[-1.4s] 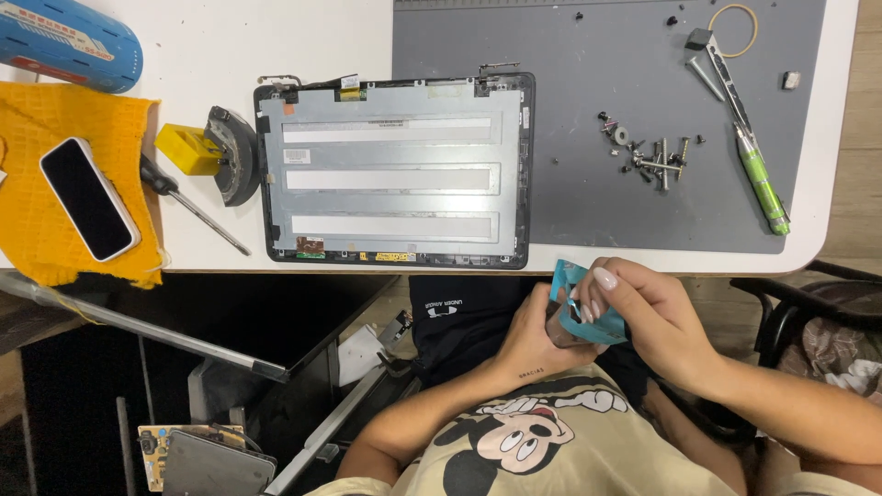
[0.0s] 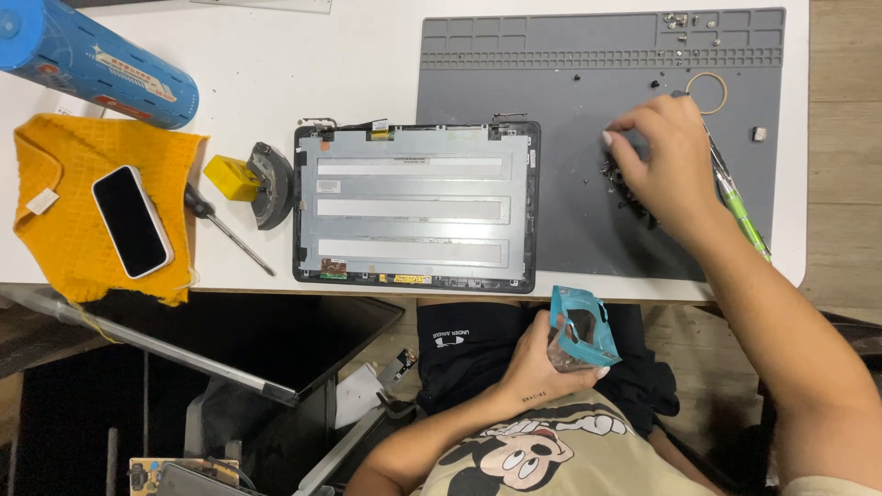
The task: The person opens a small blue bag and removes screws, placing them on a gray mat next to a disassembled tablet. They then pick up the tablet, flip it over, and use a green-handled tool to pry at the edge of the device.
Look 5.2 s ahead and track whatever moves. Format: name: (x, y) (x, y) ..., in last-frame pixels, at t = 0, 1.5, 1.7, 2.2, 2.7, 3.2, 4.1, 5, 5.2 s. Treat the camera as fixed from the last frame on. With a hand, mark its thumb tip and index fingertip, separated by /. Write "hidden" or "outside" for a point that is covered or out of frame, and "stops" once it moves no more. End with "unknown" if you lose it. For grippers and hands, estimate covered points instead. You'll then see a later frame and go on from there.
bunch of assorted screws: (624, 190) (630, 172) (627, 174) (619, 178) (626, 190) (622, 179) (641, 187) stops
left hand: (599, 372)/(567, 336) (600, 363)/(572, 324) (601, 364)/(573, 324) (600, 362)/(570, 324) (599, 360)/(574, 313) (604, 361)/(578, 316) (605, 367)/(576, 325) stops
right hand: (610, 135)/(613, 132) (602, 170)/(607, 166) (602, 178)/(618, 150) (605, 177)/(639, 187) (603, 201)/(640, 195) (613, 180)/(655, 195) (688, 112)/(696, 136) (578, 284)/(561, 288) (588, 291)/(574, 306)

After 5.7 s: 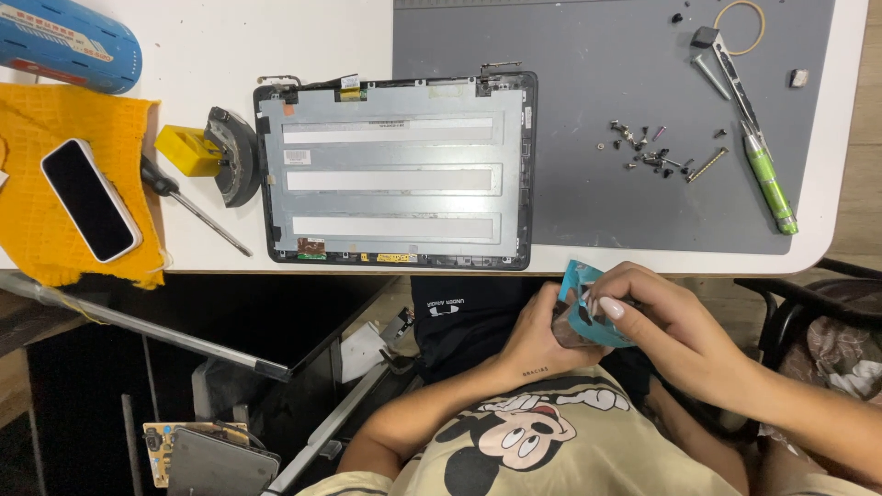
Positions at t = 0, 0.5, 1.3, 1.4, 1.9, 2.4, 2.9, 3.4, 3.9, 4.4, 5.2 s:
bunch of assorted screws: (657, 152) (657, 152) (657, 152) (651, 147) (616, 143) (662, 154) (658, 158) (653, 162) (651, 162) (647, 149) (654, 162)
right hand: (611, 304)/(594, 317) (623, 315)/(600, 316) (640, 191)/(690, 133) (618, 182)/(668, 121) (593, 150)/(603, 128) (645, 154)/(647, 141) (620, 133)/(642, 137) (655, 184)/(631, 143) (654, 173)/(642, 148) (654, 158)/(649, 147) (624, 308)/(618, 305)

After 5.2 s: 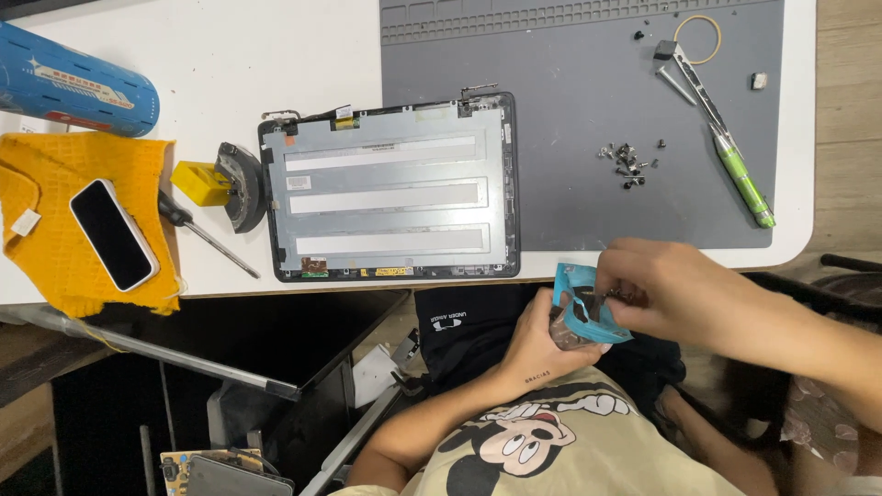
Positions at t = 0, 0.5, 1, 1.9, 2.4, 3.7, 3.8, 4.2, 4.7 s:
left hand: (603, 346)/(569, 310) (599, 347)/(570, 311) (608, 347)/(588, 303) (606, 348)/(585, 297) (601, 345)/(569, 314) stops
right hand: (619, 307)/(612, 304) (591, 327)/(574, 315) (604, 185)/(610, 136) (595, 160)/(633, 174) (613, 141)/(640, 163) (592, 178)/(634, 200) (579, 234)/(629, 254) (602, 301)/(610, 323) (603, 311)/(597, 336)

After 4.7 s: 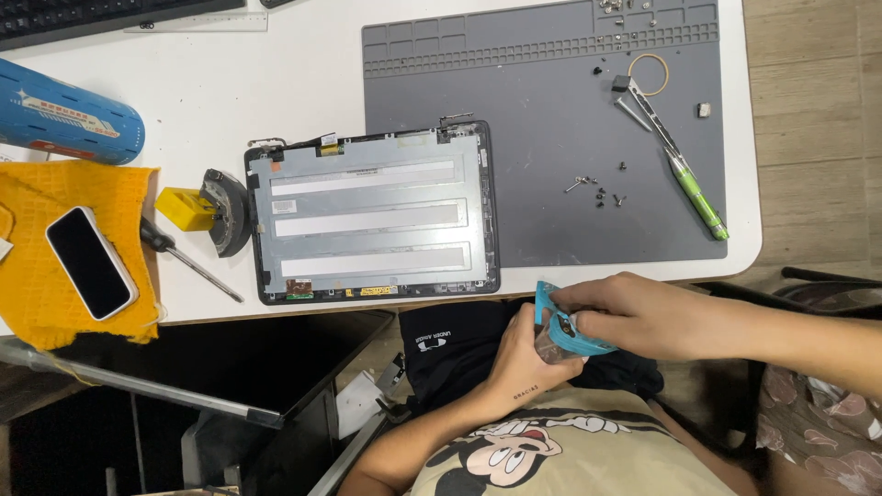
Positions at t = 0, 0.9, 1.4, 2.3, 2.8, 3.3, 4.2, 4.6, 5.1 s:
bunch of assorted screws: (599, 190) (599, 190) (599, 190) (584, 201) (601, 200) (594, 194) (594, 196) (579, 195) (579, 195)
right hand: (579, 320)/(575, 345) (627, 222)/(634, 183) (616, 193)/(600, 172) (583, 208)/(574, 196) (597, 216)/(587, 184) (592, 202)/(588, 187) (611, 202)/(602, 196) (572, 327)/(565, 333) (609, 239)/(591, 222)

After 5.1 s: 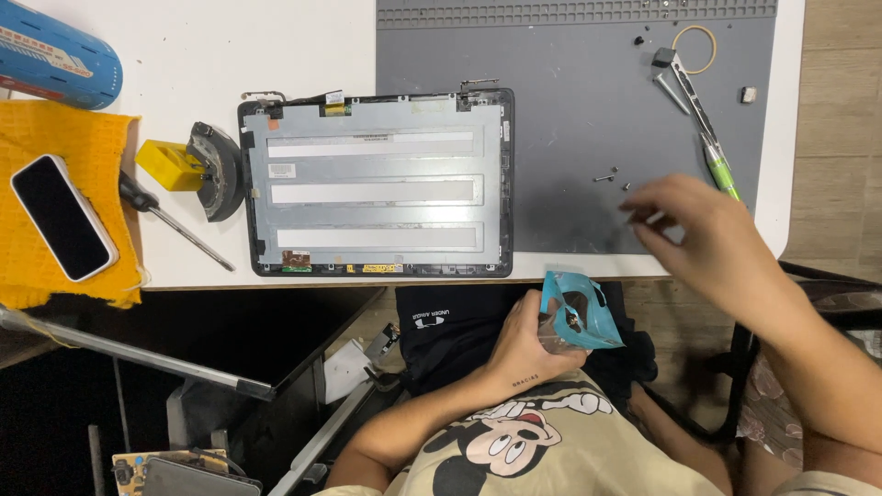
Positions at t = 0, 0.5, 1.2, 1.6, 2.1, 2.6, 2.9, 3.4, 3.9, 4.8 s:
right hand: (639, 228)/(622, 208) (617, 187)/(605, 164) (633, 194)/(625, 184) (602, 318)/(594, 319) (620, 202)/(627, 173) (639, 154)/(647, 157) (623, 159)/(634, 158) (602, 309)/(600, 295) (629, 167)/(639, 150) (631, 206)/(624, 196)

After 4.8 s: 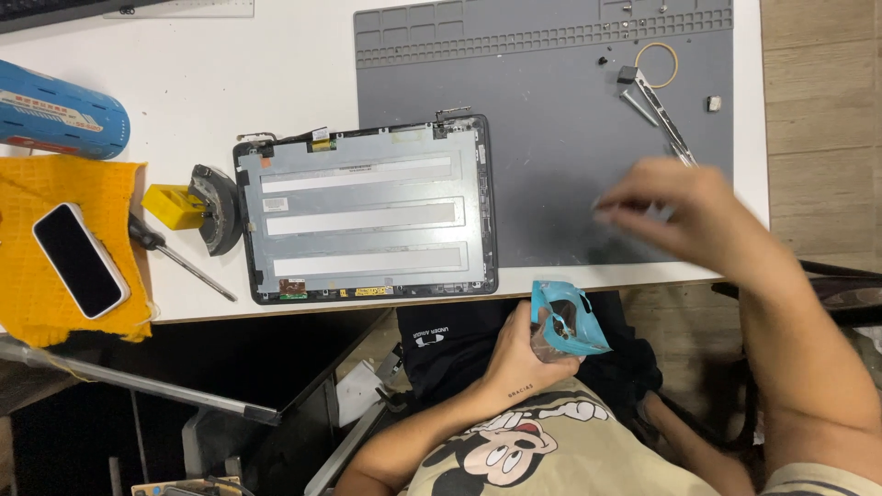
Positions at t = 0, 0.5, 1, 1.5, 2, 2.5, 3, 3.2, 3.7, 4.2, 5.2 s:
green-handled tool: (700, 194) (700, 194) (700, 194) (700, 194) (700, 194) (700, 194) (700, 194) (700, 194) (700, 194) (671, 189) (682, 183)
thin metal bracket: (661, 116) (661, 116) (661, 116) (661, 116) (661, 116) (661, 116) (661, 116) (661, 116) (661, 116) (661, 116) (654, 136)
small black block: (627, 74) (627, 74) (627, 74) (627, 74) (627, 74) (621, 77) (601, 206) (563, 302) hidden hidden hidden
long silver bolt: (639, 109) (639, 109) (639, 109) (639, 109) (644, 98) (627, 161) (604, 241) hidden hidden hidden hidden
small black screw: (602, 61) (600, 54) (578, 235) hidden hidden hidden hidden hidden hidden hidden hidden
right hand: (605, 218)/(597, 209) (597, 60)/(606, 41) (585, 246)/(581, 239) (616, 223)/(614, 211) (629, 110)/(650, 88) (627, 91)/(617, 66) (607, 220)/(602, 201) (576, 304)/(569, 294) (614, 265)/(607, 241) (662, 187)/(660, 172) (702, 240)/(707, 213)

